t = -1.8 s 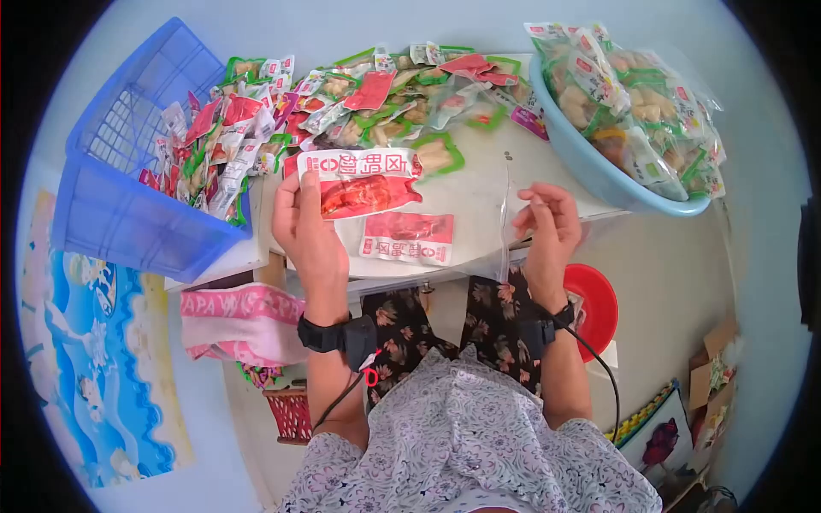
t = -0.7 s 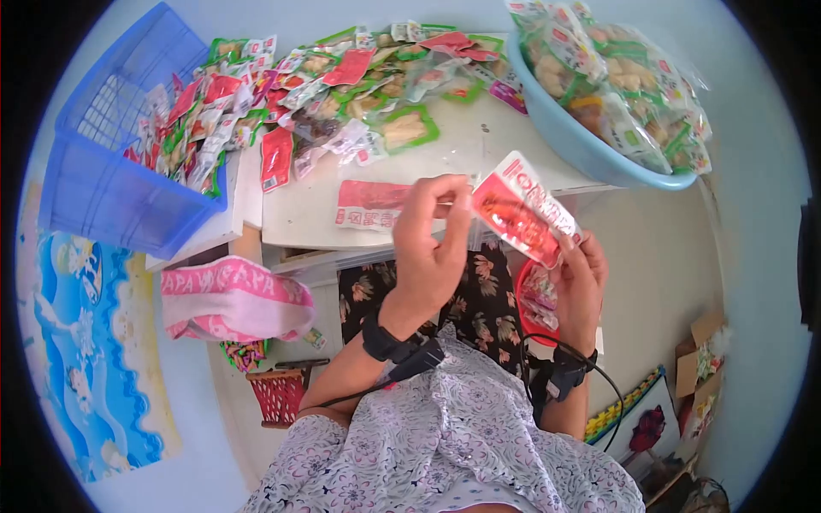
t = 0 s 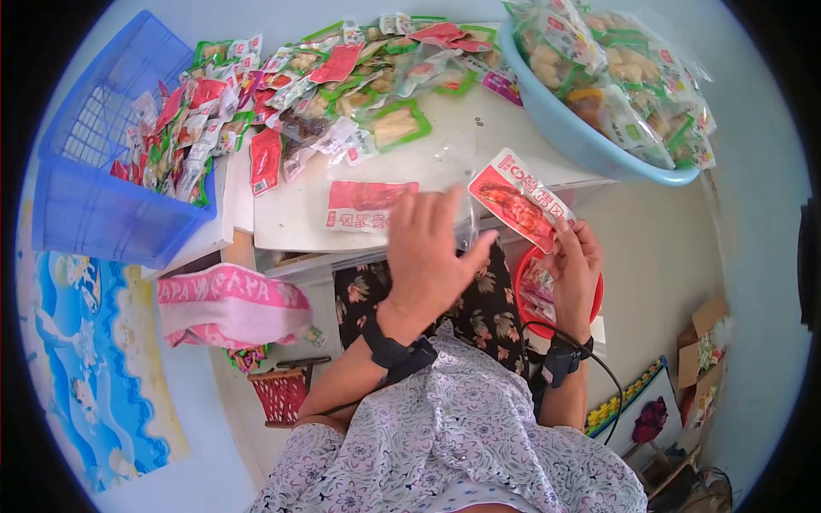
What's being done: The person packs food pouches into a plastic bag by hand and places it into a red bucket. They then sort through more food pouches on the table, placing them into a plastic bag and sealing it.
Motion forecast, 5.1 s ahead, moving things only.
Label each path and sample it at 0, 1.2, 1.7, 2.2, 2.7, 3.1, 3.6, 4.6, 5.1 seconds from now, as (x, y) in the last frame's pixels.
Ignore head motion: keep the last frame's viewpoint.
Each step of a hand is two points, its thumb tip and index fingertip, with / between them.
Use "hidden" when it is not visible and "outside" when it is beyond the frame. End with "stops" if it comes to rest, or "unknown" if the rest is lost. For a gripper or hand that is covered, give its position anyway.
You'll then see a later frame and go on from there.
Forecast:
red and white food pouch: (520, 200) (506, 277) (551, 233) (515, 196) (421, 176) (410, 183) (383, 165) stops
red and white food pouch: (266, 160) (266, 160) (266, 160) (266, 160) (266, 160) (266, 160) (266, 160) (260, 155) (292, 163)
left hand: (486, 234)/(470, 196) (486, 288)/(489, 254) (465, 201)/(452, 193) (456, 196)/(452, 197) (464, 200)/(463, 195) (382, 191)/(366, 162) (357, 210)/(330, 154) (259, 187)/(254, 178) (268, 210)/(284, 204)
right hand: (565, 222)/(563, 229) (533, 270)/(530, 258) (588, 236)/(583, 229) (544, 194)/(547, 189) (459, 172)/(452, 168) (432, 167)/(439, 145) (435, 155)/(441, 132) (478, 161)/(469, 151) (512, 147)/(506, 141)

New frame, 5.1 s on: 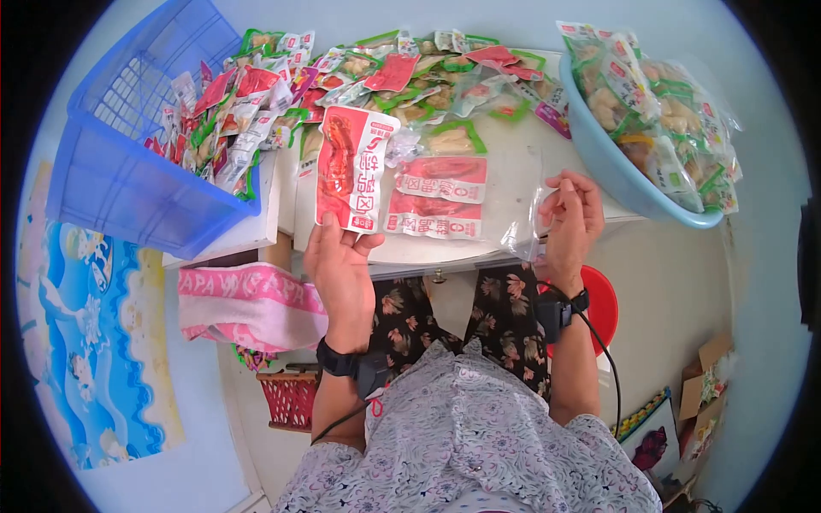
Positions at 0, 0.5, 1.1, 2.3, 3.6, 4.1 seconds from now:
clear plastic zip bag: (462, 203) (459, 195) (459, 195) (475, 213) (472, 195) (472, 197)
red and white food pouch: (353, 169) (560, 181) (592, 235) (491, 202) (460, 171) (460, 171)
left hand: (326, 215)/(342, 210) (518, 233)/(531, 221) (541, 233)/(532, 190) (500, 228)/(497, 206) (407, 171)/(391, 142) (409, 111)/(403, 88)
right hand: (568, 182)/(563, 175) (559, 233)/(556, 215) (613, 253)/(618, 242) (518, 215)/(533, 183) (559, 185)/(558, 173) (560, 185)/(558, 174)

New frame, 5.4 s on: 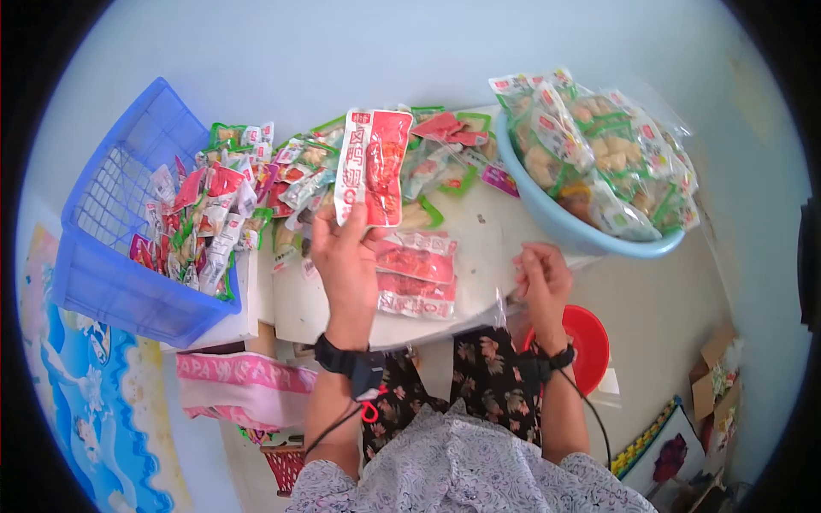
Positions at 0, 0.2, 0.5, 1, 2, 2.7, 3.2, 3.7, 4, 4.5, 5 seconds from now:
clear plastic zip bag: (434, 273) (456, 279) (423, 282) (423, 282) (443, 281) (444, 301) (437, 296) (428, 296) (414, 281) (431, 277) (432, 274)
red and white food pouch: (373, 167) (418, 224) (470, 270) (550, 300) (511, 309) (438, 299) (434, 306) (418, 306) (413, 296) stops
left hand: (353, 207)/(343, 205) (405, 269)/(392, 262) (461, 321)/(452, 311) (473, 323)/(455, 307) (479, 294)/(468, 290) (501, 296)/(497, 293) (386, 294)/(360, 267) (405, 313)/(378, 287) (396, 304)/(372, 277) (297, 228)/(289, 220) (285, 205)/(287, 201)
right hand: (527, 255)/(524, 248) (535, 283)/(534, 273) (494, 322)/(489, 305) (586, 310)/(577, 308) (544, 296)/(534, 295) (491, 285)/(482, 280) (469, 305)/(474, 285) (452, 297)/(464, 275) (463, 268)/(467, 253) (510, 250)/(509, 239) (508, 253)/(506, 241)

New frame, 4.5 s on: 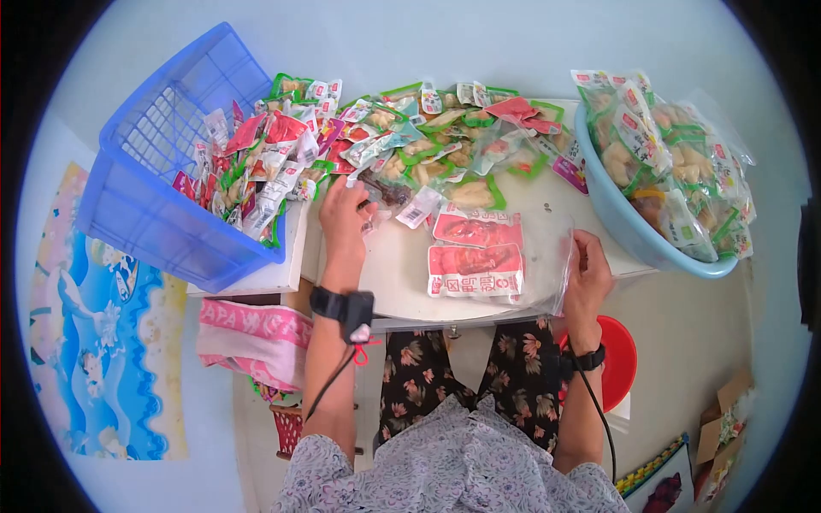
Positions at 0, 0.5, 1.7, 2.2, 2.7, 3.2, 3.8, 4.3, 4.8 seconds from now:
clear plastic zip bag: (495, 256) (497, 254) (533, 272) (533, 272) (533, 272) (531, 262) (529, 266) (517, 268) (502, 256)
red and white food pouch: hidden hidden (546, 283) (540, 292) (583, 306) (599, 275) (555, 263) (531, 245) (498, 232)
left hand: (357, 185)/(349, 177) (347, 161)/(350, 159) (510, 340)/(521, 330) (511, 326)/(498, 286) (522, 313)/(513, 278) (559, 285)/(552, 265) (564, 287)/(566, 281) (492, 246)/(482, 226) (462, 236)/(446, 205)
right hand: (574, 245)/(575, 233) (571, 247)/(571, 234) (605, 272)/(576, 269) (572, 295)/(568, 287) (620, 306)/(615, 303) (630, 287)/(627, 285) (588, 260)/(587, 257) (560, 243)/(557, 238) (525, 232)/(533, 224)

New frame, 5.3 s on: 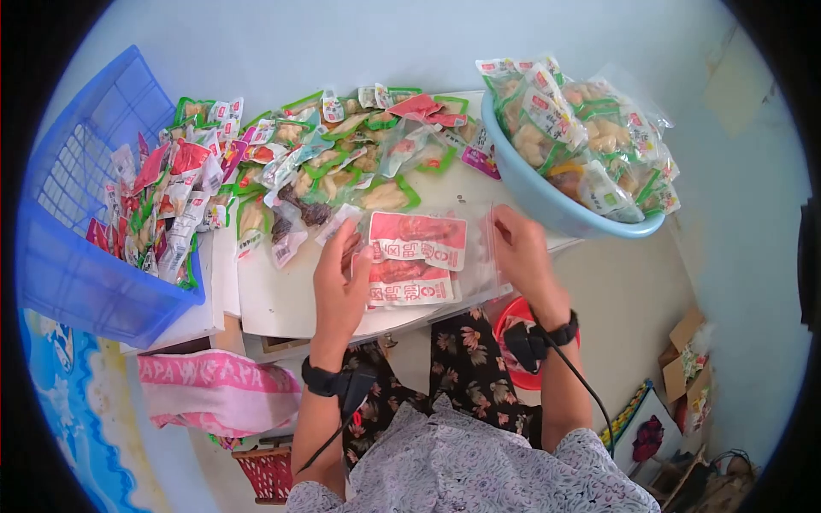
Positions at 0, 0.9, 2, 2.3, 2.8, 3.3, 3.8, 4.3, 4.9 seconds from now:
red and white food pouch: (418, 106) hidden (413, 136) (346, 225) (422, 240) (438, 287) (554, 267) (525, 279) (465, 269)
small red and white food pouch: hidden hidden (400, 155) (400, 238) (270, 212) (274, 236) stops
left hand: (368, 252)/(352, 222) (322, 341)/(322, 322) (314, 327)/(302, 303) (388, 268)/(361, 231) (281, 238)/(236, 213) (429, 312)/(409, 272) (468, 294)/(455, 266) (502, 282)/(488, 262) (504, 277)/(504, 272)
right hand: (485, 228)/(491, 229) (385, 105)/(386, 96) (429, 114)/(421, 113) (436, 206)/(423, 197) (474, 226)/(461, 218) (488, 276)/(477, 269) (586, 280)/(577, 278) (558, 283)/(548, 283) (503, 271)/(496, 272)

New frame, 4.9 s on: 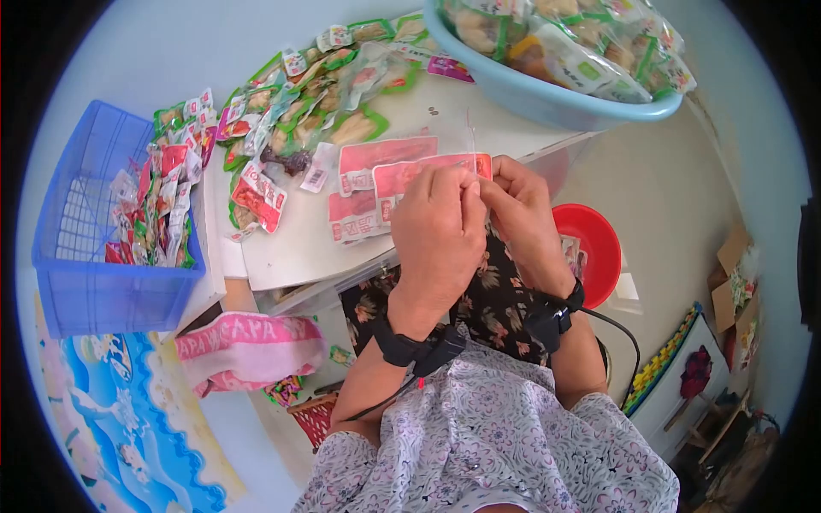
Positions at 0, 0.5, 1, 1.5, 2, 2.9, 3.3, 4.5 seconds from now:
clear plastic zip bag: (404, 183) (413, 189) (408, 194) (410, 193) (372, 164) (331, 147) (341, 143) (374, 150)
red and white food pouch: (430, 183) (414, 201) (383, 215) (384, 217) hidden hidden hidden hidden
left hand: (469, 185)/(466, 179) (323, 202)/(305, 181) (363, 207)/(326, 184) (367, 216)/(323, 187) (364, 218)/(293, 195) (325, 187)/(312, 168) (321, 217)/(327, 177) (342, 208)/(326, 173)
right hand: (474, 179)/(469, 182) (457, 179)/(458, 187) (421, 198)/(432, 211) (463, 164)/(480, 137) (372, 139)/(367, 118) (357, 171)/(370, 82) (321, 192)/(345, 135) (380, 181)/(378, 150)

